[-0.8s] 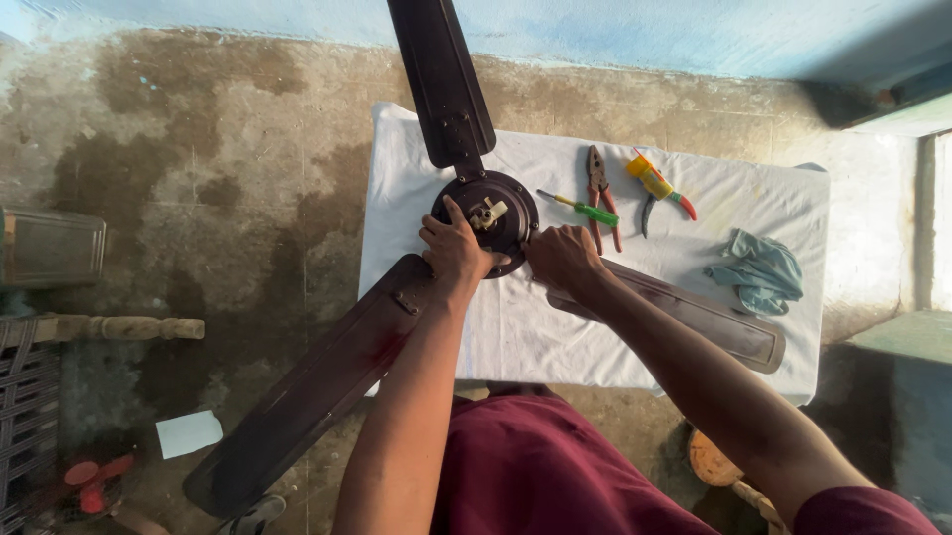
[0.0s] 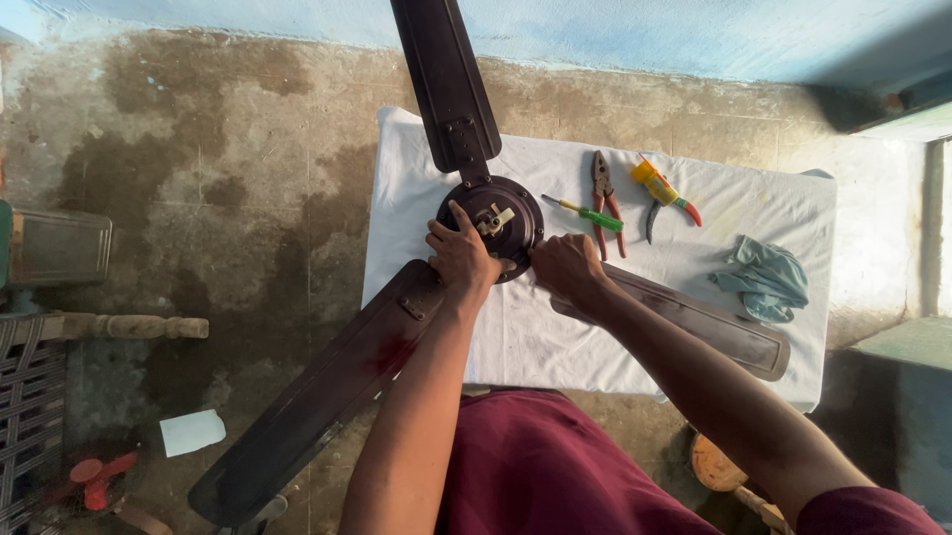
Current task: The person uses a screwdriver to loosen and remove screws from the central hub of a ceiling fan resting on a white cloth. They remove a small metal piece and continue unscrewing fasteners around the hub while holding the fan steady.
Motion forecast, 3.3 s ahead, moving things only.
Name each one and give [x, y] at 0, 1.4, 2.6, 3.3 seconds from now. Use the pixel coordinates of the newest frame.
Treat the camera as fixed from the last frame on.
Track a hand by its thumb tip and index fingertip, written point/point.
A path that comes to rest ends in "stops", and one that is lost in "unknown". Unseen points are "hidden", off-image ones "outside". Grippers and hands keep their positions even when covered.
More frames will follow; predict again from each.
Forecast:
right hand: [537, 258]/[551, 260] [541, 260]/[552, 267] [576, 229]/[577, 224] [594, 224]/[595, 210]

